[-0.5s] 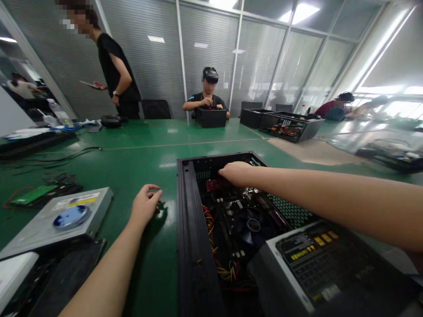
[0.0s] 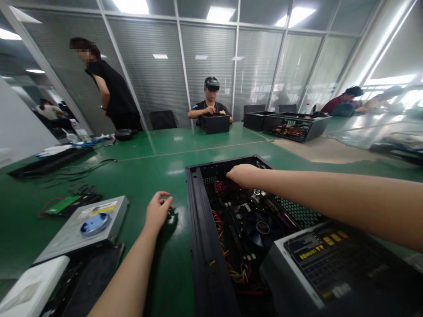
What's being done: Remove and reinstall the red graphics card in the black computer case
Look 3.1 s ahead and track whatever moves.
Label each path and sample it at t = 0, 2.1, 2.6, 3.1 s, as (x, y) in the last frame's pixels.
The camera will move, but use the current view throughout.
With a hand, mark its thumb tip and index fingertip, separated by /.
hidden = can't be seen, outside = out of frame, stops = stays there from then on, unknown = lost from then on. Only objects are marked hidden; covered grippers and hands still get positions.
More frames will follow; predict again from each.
black computer case: (215, 123) (215, 123) (242, 149) (272, 178)
red graphics card: (228, 187) (188, 137) (188, 137) hidden
right hand: (237, 182)/(232, 181) (184, 206)/(179, 187) unknown

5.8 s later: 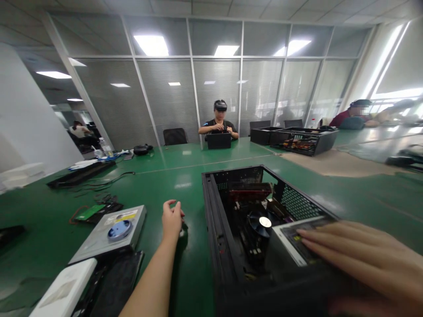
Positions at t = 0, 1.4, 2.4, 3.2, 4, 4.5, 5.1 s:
black computer case: (219, 141) (219, 141) (289, 165) (301, 248) (301, 248) (301, 248) (289, 244)
red graphics card: (204, 151) (204, 151) (204, 151) (204, 151) (254, 195) (250, 192) (256, 203)
left hand: (180, 203)/(176, 202) (177, 203)/(176, 202) (185, 203)/(184, 206) (186, 203)/(184, 205) (193, 205)/(190, 206) (195, 205)/(191, 206) (189, 206)/(187, 206)

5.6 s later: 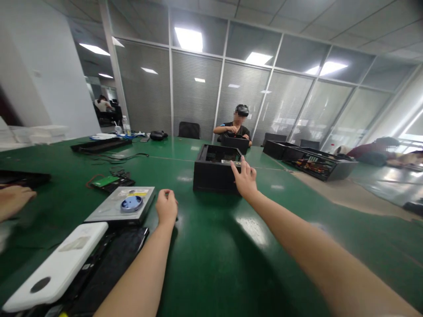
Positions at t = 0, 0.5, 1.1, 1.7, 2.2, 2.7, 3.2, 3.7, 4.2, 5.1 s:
black computer case: (218, 170) (240, 147) stops
black computer case: (235, 144) (235, 144) (235, 144) (235, 144) (304, 183) (307, 215) (315, 286) stops
red graphics card: hidden hidden hidden (303, 174) (303, 174) (303, 174) (303, 174) (258, 218) (271, 208) (266, 208)
left hand: (174, 194)/(173, 195) (190, 196)/(191, 203) (199, 199)/(196, 205) (204, 199)/(200, 205) (203, 200)/(199, 207) (202, 199)/(199, 205) (202, 200)/(199, 205) stops
right hand: (236, 184)/(235, 168) (222, 229)/(219, 223) (265, 210)/(263, 205) (322, 163)/(321, 163) (313, 171)/(309, 177) unknown

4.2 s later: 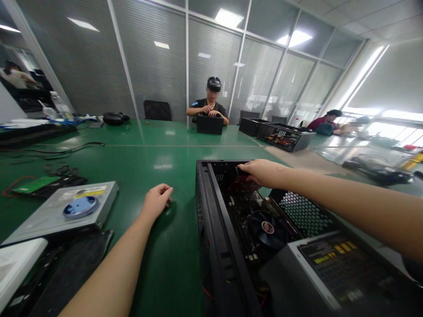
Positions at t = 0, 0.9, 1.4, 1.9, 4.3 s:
black computer case: (281, 242) (281, 242) (266, 230) (233, 196) (218, 121)
left hand: (174, 189)/(172, 194) (176, 189)/(173, 194) (175, 190)/(173, 196) (131, 184)/(133, 186) (167, 190)/(166, 193)
right hand: (249, 178)/(239, 170) (241, 173)/(239, 174) (338, 304)/(311, 266) (260, 204)/(239, 175) unknown

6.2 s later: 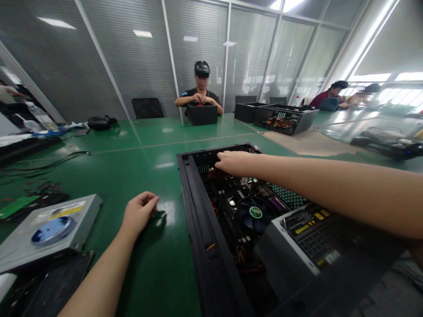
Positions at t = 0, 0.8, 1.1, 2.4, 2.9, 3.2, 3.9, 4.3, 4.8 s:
black computer case: (268, 225) (253, 220) (249, 218) (205, 113) stops
black computer case: (203, 114) (203, 114) (203, 114) (203, 114) (203, 114) (203, 114) (272, 159) (272, 195) (268, 226)
red graphics card: (223, 174) (166, 125) (166, 125) (166, 125) (166, 125) (166, 125) hidden hidden hidden
red graphics card: hidden hidden hidden hidden hidden hidden hidden (265, 173) (234, 195)
left hand: (159, 198)/(156, 202) (155, 196)/(154, 201) (131, 191)/(137, 197) (161, 199)/(161, 208) (162, 201)/(162, 209) (159, 199)/(160, 208) (161, 196)/(159, 207) (163, 195)/(161, 202) (160, 194)/(158, 200)

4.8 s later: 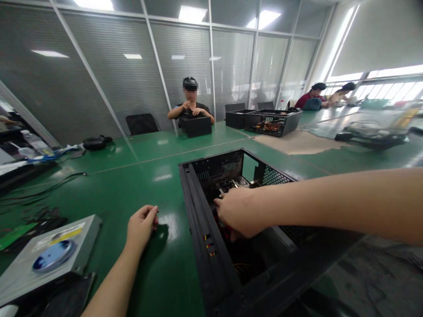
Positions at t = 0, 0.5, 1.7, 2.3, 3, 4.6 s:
black computer case: (197, 126) (197, 126) (197, 126) (197, 126) (197, 126) (259, 185)
black computer case: (254, 225) (254, 225) (308, 259) (181, 154) (151, 146) (151, 146)
red graphics card: (228, 201) (224, 189) (249, 175) (249, 175) (249, 175) hidden
left hand: (160, 208)/(158, 214) (162, 209)/(161, 215) (403, 309)/(404, 273) (217, 181)/(218, 166) (197, 234)/(193, 216) (177, 214)/(177, 206)
right hand: (233, 240)/(230, 227) (226, 190)/(214, 185) unknown

